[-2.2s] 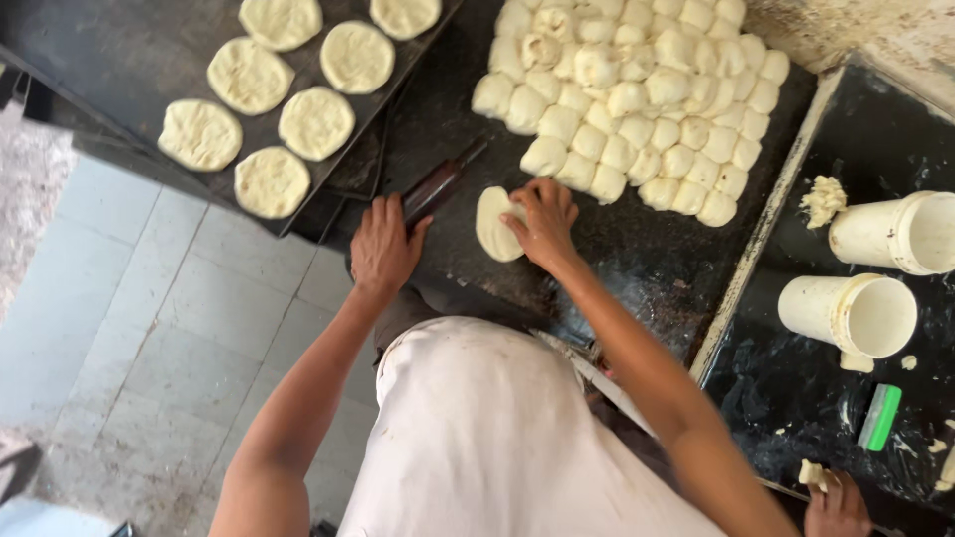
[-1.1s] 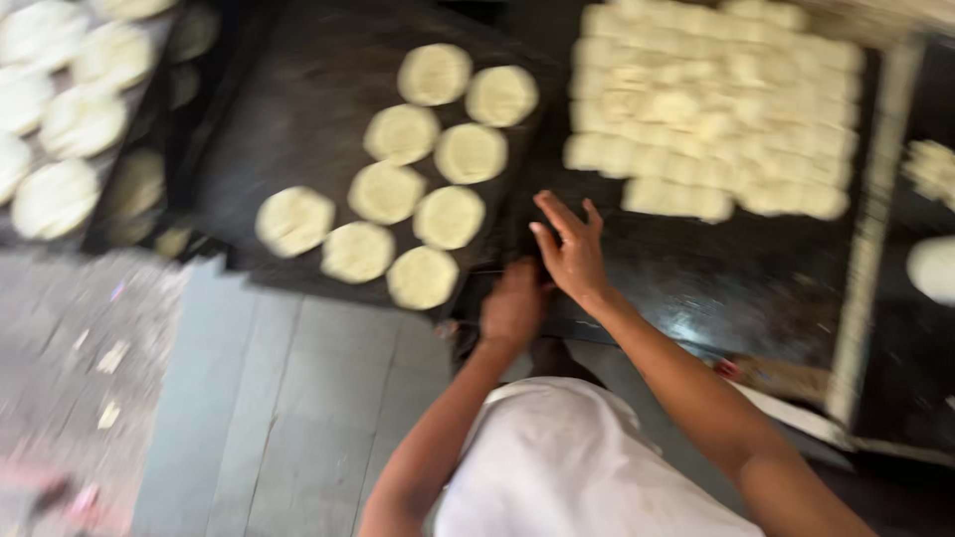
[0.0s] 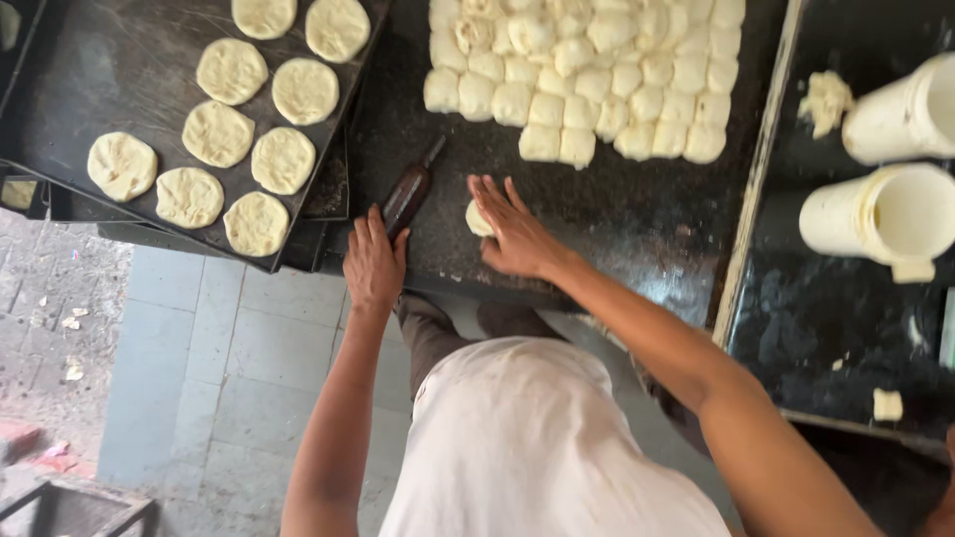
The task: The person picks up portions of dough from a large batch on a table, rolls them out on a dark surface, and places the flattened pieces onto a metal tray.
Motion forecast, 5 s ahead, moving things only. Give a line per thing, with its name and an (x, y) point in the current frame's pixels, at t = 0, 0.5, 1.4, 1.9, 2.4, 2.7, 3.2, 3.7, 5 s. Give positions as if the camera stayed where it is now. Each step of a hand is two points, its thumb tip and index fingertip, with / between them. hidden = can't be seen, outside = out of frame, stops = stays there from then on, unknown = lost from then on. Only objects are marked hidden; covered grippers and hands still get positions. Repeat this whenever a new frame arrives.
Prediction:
dark wooden rolling pin: (404, 198) (441, 204) (399, 208) (400, 199) (401, 190) (401, 184) (404, 181) (410, 189) (392, 183)
pale dough piece: (480, 216) (465, 214) (442, 249) (118, 120) stops
pale dough piece: (540, 143) (540, 143) (540, 143) (540, 143) (540, 143) (522, 120) (483, 151) (471, 207) (419, 218)
left hand: (407, 227)/(374, 203) (437, 230)/(407, 202) (393, 236)/(364, 218) (407, 229)/(404, 218) (393, 218)/(377, 206) (393, 206)/(359, 183) (406, 207)/(367, 188) (409, 204)/(373, 185) (382, 217)/(355, 191)
right hand: (480, 231)/(472, 187) (468, 180)/(466, 167) (409, 230)/(414, 222) (117, 68)/(105, 61) (349, 110)/(355, 66) (521, 130)/(504, 103) (488, 163)/(464, 148) (436, 250)/(448, 201) (393, 209)/(395, 203)

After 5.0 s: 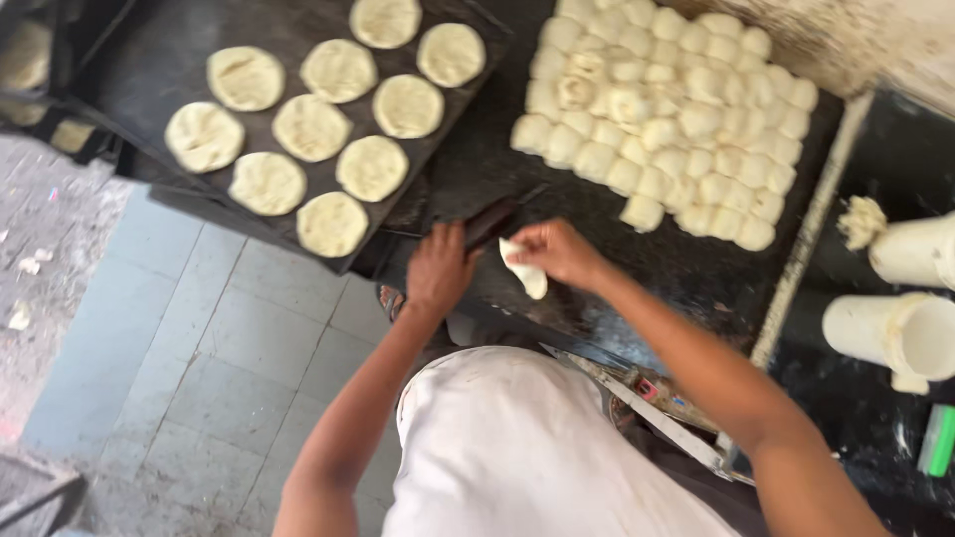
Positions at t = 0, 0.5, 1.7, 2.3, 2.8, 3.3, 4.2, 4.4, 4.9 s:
dark wooden rolling pin: (486, 222) hidden (480, 244) (491, 241) (571, 292) (551, 310) (490, 253) (496, 261) (497, 274)
pale dough piece: (524, 267) (268, 26) (287, 56) stops
pale dough piece: (642, 213) (642, 213) (585, 271) (564, 294) (561, 283) (553, 274) (382, 77) (330, 18) (330, 18)
left hand: (473, 253)/(454, 223) (485, 272)/(474, 242) outside/(782, 520) (486, 288)/(485, 256) (548, 310)/(533, 275) (538, 317)/(523, 277) (494, 271)/(481, 237) (499, 277)/(488, 241) (490, 289)/(469, 256)
right hand: (498, 252)/(497, 246) (331, 47)/(301, 22) (590, 303)/(598, 275) (565, 334)/(587, 273) (607, 263)/(603, 250) (594, 273)/(602, 252) unknown

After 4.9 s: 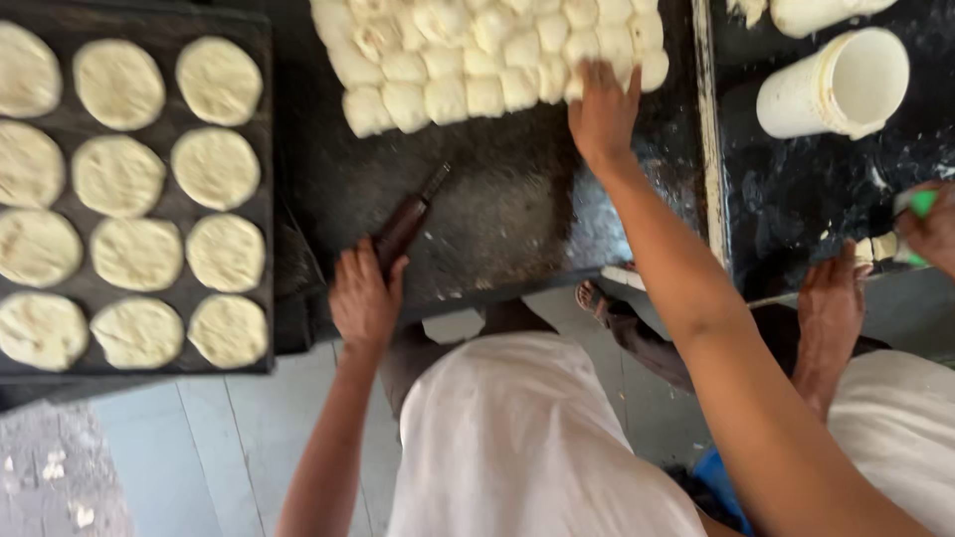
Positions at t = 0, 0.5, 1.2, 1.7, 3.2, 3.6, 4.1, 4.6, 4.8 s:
dark wooden rolling pin: (400, 231) (395, 202) (389, 195) (406, 187) hidden hidden (401, 234) (410, 228) (408, 216)
pale dough piece: (585, 84) (511, 194) (432, 148) (463, 201) outside outside stops
pale dough piece: hidden (620, 65) (620, 65) (620, 65) (620, 65) (620, 65) (625, 73) (523, 197) (479, 139)
left hand: (404, 248)/(363, 228) (404, 230)/(360, 217) (401, 231)/(357, 220) (420, 215)/(381, 214) (406, 256)/(381, 238) (413, 262)/(411, 250) (405, 255)/(365, 242) (417, 247)/(376, 240) (419, 246)/(378, 240)
right hand: (579, 78)/(586, 39) (509, 200)/(510, 153) (456, 165)/(431, 160) (455, 235)/(448, 198) outside (69, 262)/(31, 259) (596, 95)/(615, 53) (528, 206)/(526, 168) (502, 158)/(474, 148)

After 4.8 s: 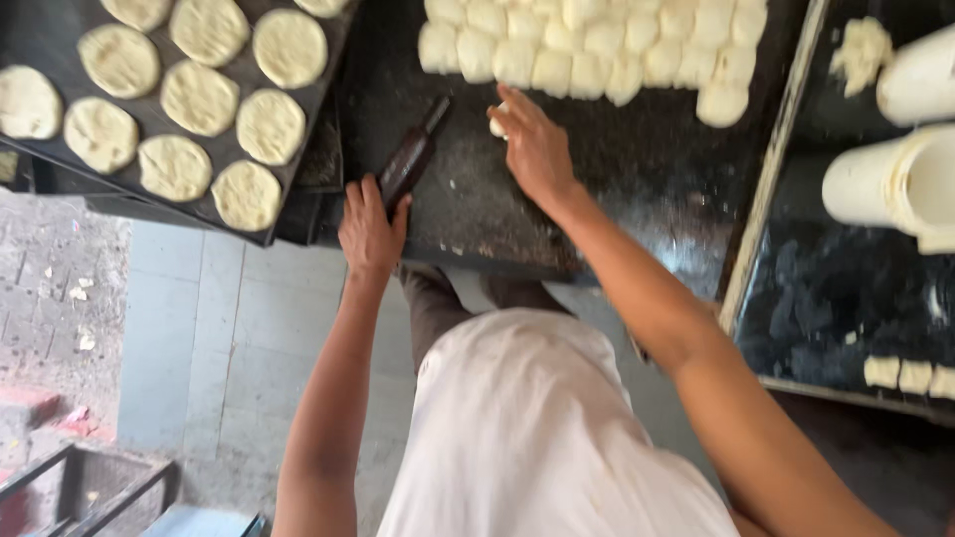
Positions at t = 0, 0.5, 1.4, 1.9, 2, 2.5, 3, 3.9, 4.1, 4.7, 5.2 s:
dark wooden rolling pin: (404, 167) (413, 186) (410, 187) (398, 189) (399, 192) (396, 181) (393, 170) (409, 152) (416, 156) (450, 203) (425, 193)
pale dough piece: (501, 121) (478, 199) (459, 181) (162, 81) (4, 9) (28, 25) stops
pale dough piece: (721, 103) (721, 103) (721, 103) (721, 103) (721, 103) (721, 103) (692, 94) (477, 169) (476, 174) (462, 179) (364, 146)
left hand: (408, 199)/(371, 180) (417, 196)/(380, 176) (412, 215)/(380, 191) (406, 202)/(379, 171) (409, 204)/(386, 175) (406, 212)/(388, 183) (389, 198)/(357, 168) (413, 197)/(377, 171) (425, 192)/(387, 172) (446, 214)/(419, 181) (385, 189)/(356, 165)
right hand: (514, 144)/(490, 125) (441, 237)/(453, 177) (478, 172)/(487, 144) (147, 56)/(173, 70) outside/(28, 22) (272, 67)/(281, 69) (682, 113)/(685, 81) (451, 235)/(470, 162) (443, 219)/(456, 165) (487, 144)/(488, 127) (329, 132)/(336, 132)

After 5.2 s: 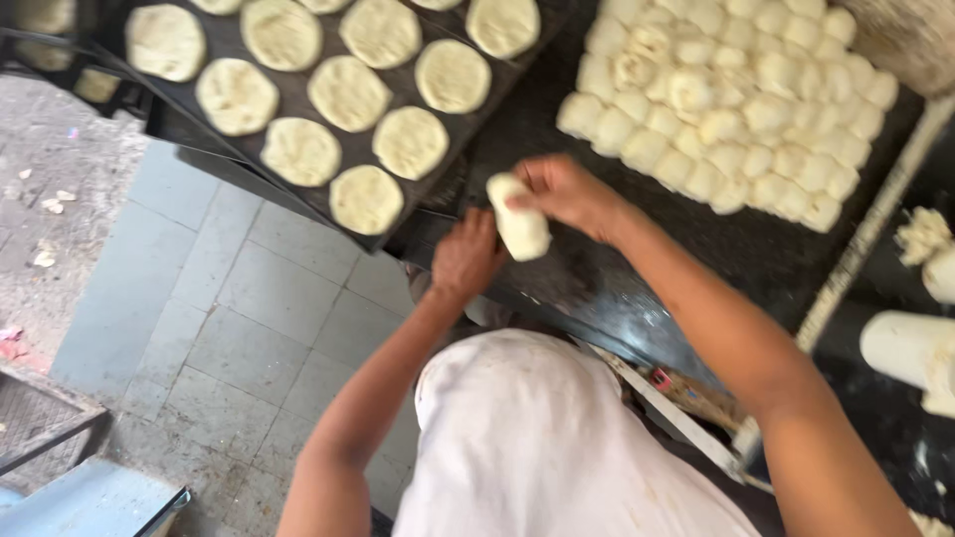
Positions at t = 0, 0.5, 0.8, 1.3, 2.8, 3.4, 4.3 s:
dark wooden rolling pin: (549, 267) (522, 250) (520, 235) (516, 209) (561, 274) (540, 270) (510, 265)
pale dough piece: (518, 216) outside stops
pale dough piece: hidden hidden (564, 102) (602, 230) (577, 261) (455, 152) outside
left hand: (511, 253)/(489, 224) (523, 260)/(512, 230) (507, 253)/(494, 220) (504, 242)/(478, 215) (554, 288)/(544, 250) (509, 246)/(492, 207) (384, 242)/(333, 238)
right hand: (503, 202)/(503, 201) outside (503, 123)/(505, 104) (605, 251)/(615, 223) (608, 241)/(606, 229) (475, 124)/(470, 125) (517, 245)/(524, 217)

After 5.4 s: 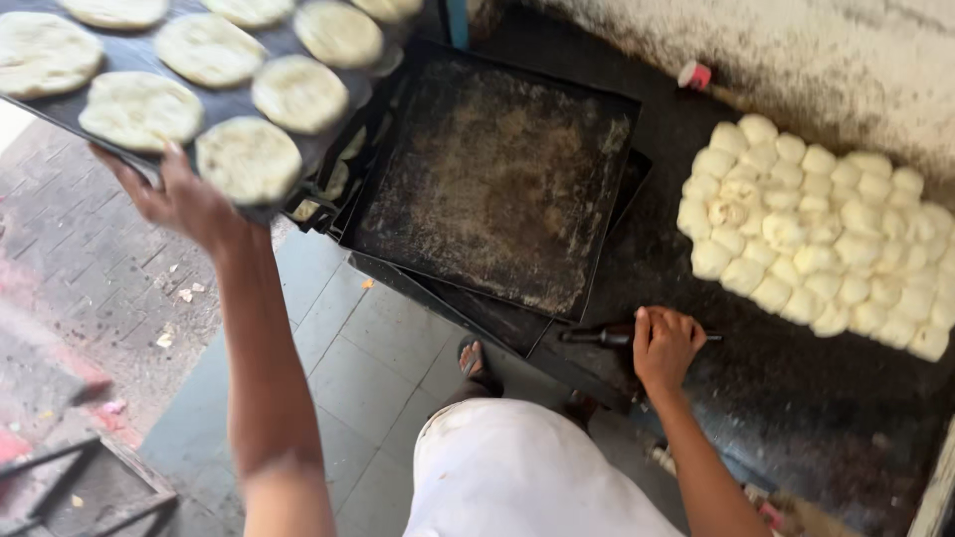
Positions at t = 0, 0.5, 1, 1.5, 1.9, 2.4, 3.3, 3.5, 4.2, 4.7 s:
dark wooden rolling pin: (627, 336) (618, 340) (666, 365) (667, 347) (658, 334) (664, 348) (711, 364) (709, 417) (660, 353) (674, 375)
dark metal baking tray: (201, 75) (224, 5) hidden hidden hidden hidden hidden hidden hidden hidden
pale dough piece: (45, 54) (131, 57) hidden hidden hidden hidden hidden hidden hidden hidden
pale dough piece: (97, 9) outside hidden hidden hidden hidden hidden hidden hidden hidden
pale dough piece: hidden hidden (701, 258) (735, 386) (696, 360) (693, 368) (692, 374) (700, 375) (566, 308) (569, 328)
left hand: (185, 167)/(112, 152) (191, 125)/(167, 108) (638, 383)/(649, 345) (657, 373)/(641, 329) (651, 359)/(643, 326) (657, 364)/(647, 330) (713, 367)/(683, 332) (695, 424)/(687, 384) (637, 386)/(624, 364) (656, 393)/(643, 359)
right hand: (641, 318)/(644, 319) (631, 314)/(636, 318) (713, 281)/(708, 260) (756, 402)/(773, 377) (725, 389)/(727, 359) (707, 395)/(728, 345) (750, 332)/(747, 322) (755, 388)/(758, 371) (602, 333)/(590, 326) (757, 316)/(774, 293)

